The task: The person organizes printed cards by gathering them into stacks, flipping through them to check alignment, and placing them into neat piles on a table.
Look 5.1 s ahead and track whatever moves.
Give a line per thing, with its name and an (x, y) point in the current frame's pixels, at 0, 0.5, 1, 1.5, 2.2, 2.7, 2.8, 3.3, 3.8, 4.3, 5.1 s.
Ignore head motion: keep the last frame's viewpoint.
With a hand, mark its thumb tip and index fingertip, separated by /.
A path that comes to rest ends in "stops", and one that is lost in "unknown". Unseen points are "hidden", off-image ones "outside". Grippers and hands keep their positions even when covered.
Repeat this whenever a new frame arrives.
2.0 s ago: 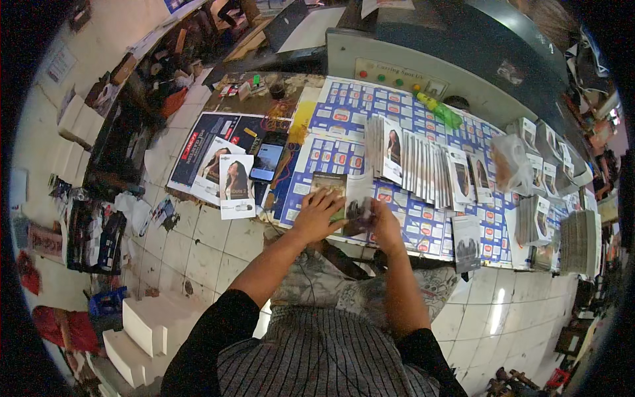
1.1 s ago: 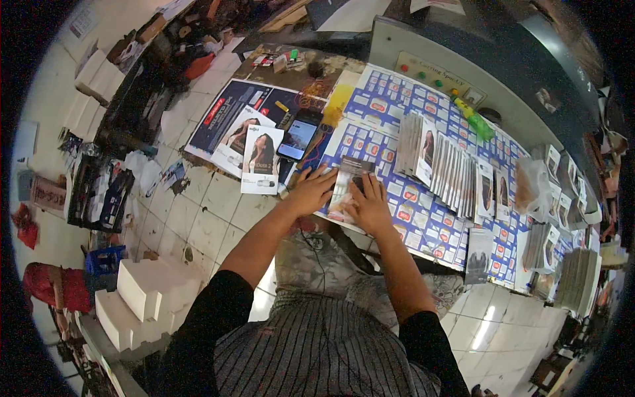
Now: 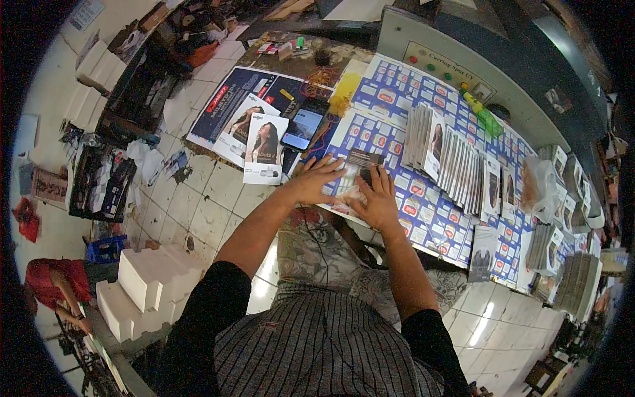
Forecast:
folded printed brochure: (357, 181) (358, 181) (358, 184) (359, 185) (359, 184) (376, 192) (398, 187) (437, 134) (440, 145) stops
folded printed brochure: (483, 253) (483, 253) (483, 253) (483, 253) (483, 253) (483, 253) (483, 253) (483, 253) (483, 253) (481, 250) (368, 210)
small clear creasing tool: hidden hidden (424, 215) (403, 188) (399, 218) (403, 227) (403, 227) (427, 260) (432, 267) hidden hidden
right hand: (350, 198)/(360, 174) (350, 197)/(360, 174) (418, 223)/(433, 207) (396, 192)/(395, 176) (394, 225)/(389, 209) (398, 227)/(405, 213) (399, 230)/(405, 217) (428, 258)/(433, 250) (433, 266)/(438, 259) (462, 271)/(472, 259) (392, 223)/(411, 204)

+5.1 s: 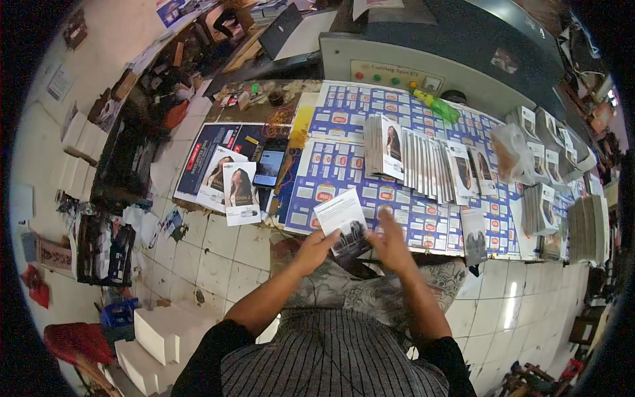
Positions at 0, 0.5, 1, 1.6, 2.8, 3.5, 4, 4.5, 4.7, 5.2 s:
folded printed brochure: (343, 225) (339, 221) (332, 221) (321, 235) (342, 204) (333, 209) stops
left hand: (337, 229)/(343, 226) (332, 227)/(340, 224) (326, 227)/(336, 223) (283, 221)/(326, 215) (344, 228)/(341, 191) (316, 206)/(319, 189) (314, 214)/(316, 184) unknown
right hand: (370, 232)/(385, 210) (344, 238)/(366, 211) (351, 229)/(358, 205) (339, 233)/(339, 227) (349, 211)/(355, 190) (332, 215)/(337, 189) stops

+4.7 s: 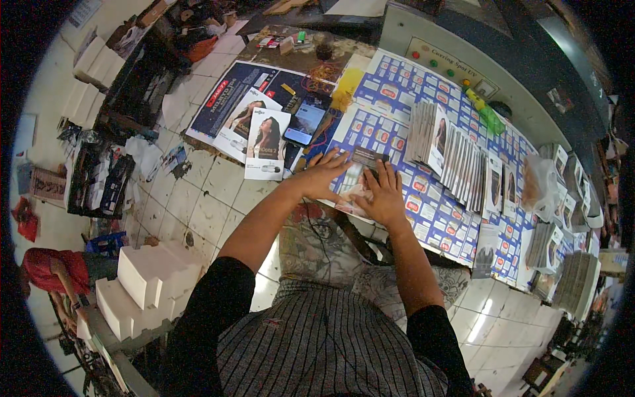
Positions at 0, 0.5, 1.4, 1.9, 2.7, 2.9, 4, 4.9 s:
folded printed brochure: (361, 180) (360, 182) (360, 183) (360, 184) (359, 182) (361, 181) (447, 131) (439, 142)
small clear creasing tool: hidden hidden (410, 205) (409, 167) (395, 214) (430, 201) hidden hidden
right hand: (356, 195)/(369, 166) (356, 194)/(371, 166) (402, 212)/(414, 198) (402, 172)/(401, 151) (392, 223)/(384, 209) (413, 208)/(421, 192) (454, 237)/(456, 225) (464, 266)/(480, 254)

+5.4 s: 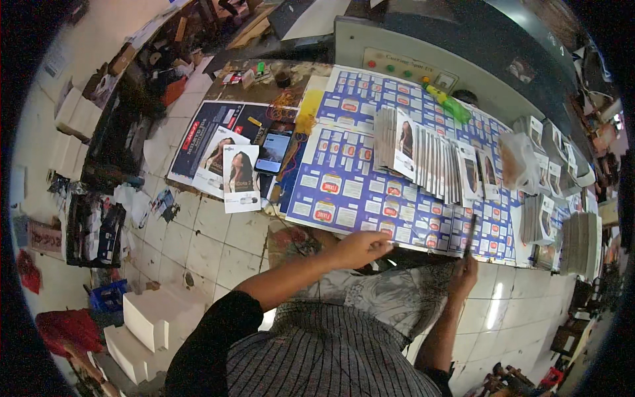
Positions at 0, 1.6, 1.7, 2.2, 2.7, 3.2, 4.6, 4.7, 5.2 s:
folded printed brochure: (469, 241) (349, 200) (351, 201) (345, 200) (341, 199) stops
left hand: (387, 249)/(390, 237) (346, 216)/(355, 193) (348, 217)/(356, 193) (349, 222)/(349, 187) (320, 195)/(325, 178) (325, 215)/(327, 182) (318, 216)/(326, 185) stops
right hand: (464, 258)/(466, 251) (379, 200)/(377, 193) (382, 199)/(378, 194) (353, 204)/(357, 184) (338, 204)/(343, 178) (337, 206)/(343, 178) (341, 198)/(349, 174) stops

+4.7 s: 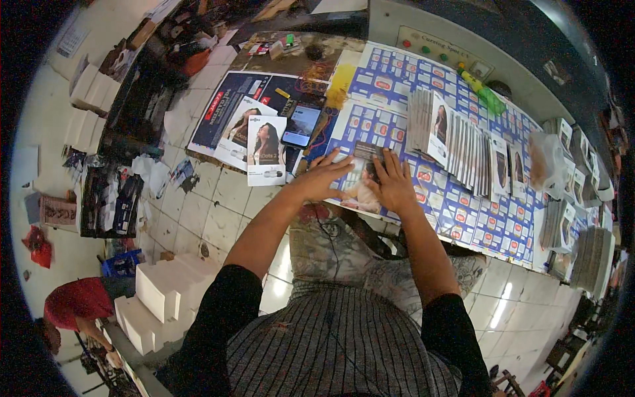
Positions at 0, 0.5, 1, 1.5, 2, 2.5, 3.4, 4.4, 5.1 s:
folded printed brochure: (363, 177) (364, 178) (363, 177) (365, 178) (363, 177) (365, 178) (371, 180) (441, 134) (441, 134)
small clear creasing tool: hidden hidden hidden (431, 199) (419, 163) (411, 156) (439, 180) hidden hidden
left hand: (342, 195)/(353, 163) (342, 196)/(352, 163) (342, 196)/(353, 164) (343, 197)/(374, 164) (337, 191)/(374, 163) (339, 195)/(373, 164) (363, 208)/(375, 187) (373, 163)/(359, 134) (356, 171)/(344, 138)
right hand: (367, 177)/(377, 154) (366, 178)/(377, 153) (365, 179)/(376, 153) (425, 205)/(440, 187) (416, 171)/(413, 151) (407, 165)/(402, 145) (429, 202)/(444, 189) (528, 251)/(532, 252) (555, 265)/(553, 267)

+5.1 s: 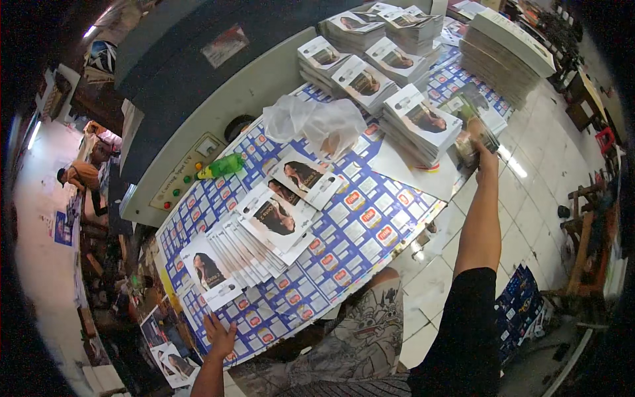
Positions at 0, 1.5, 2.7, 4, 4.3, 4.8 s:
thick bundle of brochures: (476, 142) (221, 369) outside (205, 328) (215, 335) (206, 343)
thin rubber band: (476, 142) (235, 361) (175, 310) hidden hidden hidden
left hand: (235, 324)/(210, 312) (211, 360)/(224, 344) outside/(174, 389) (217, 332)/(202, 322) (230, 347)/(206, 325) (242, 352)/(200, 329)
right hand: (474, 136)/(478, 136) (243, 363)/(240, 345) (192, 316)/(182, 311) (223, 335)/(214, 308) (236, 340)/(224, 314) (232, 366)/(210, 315)

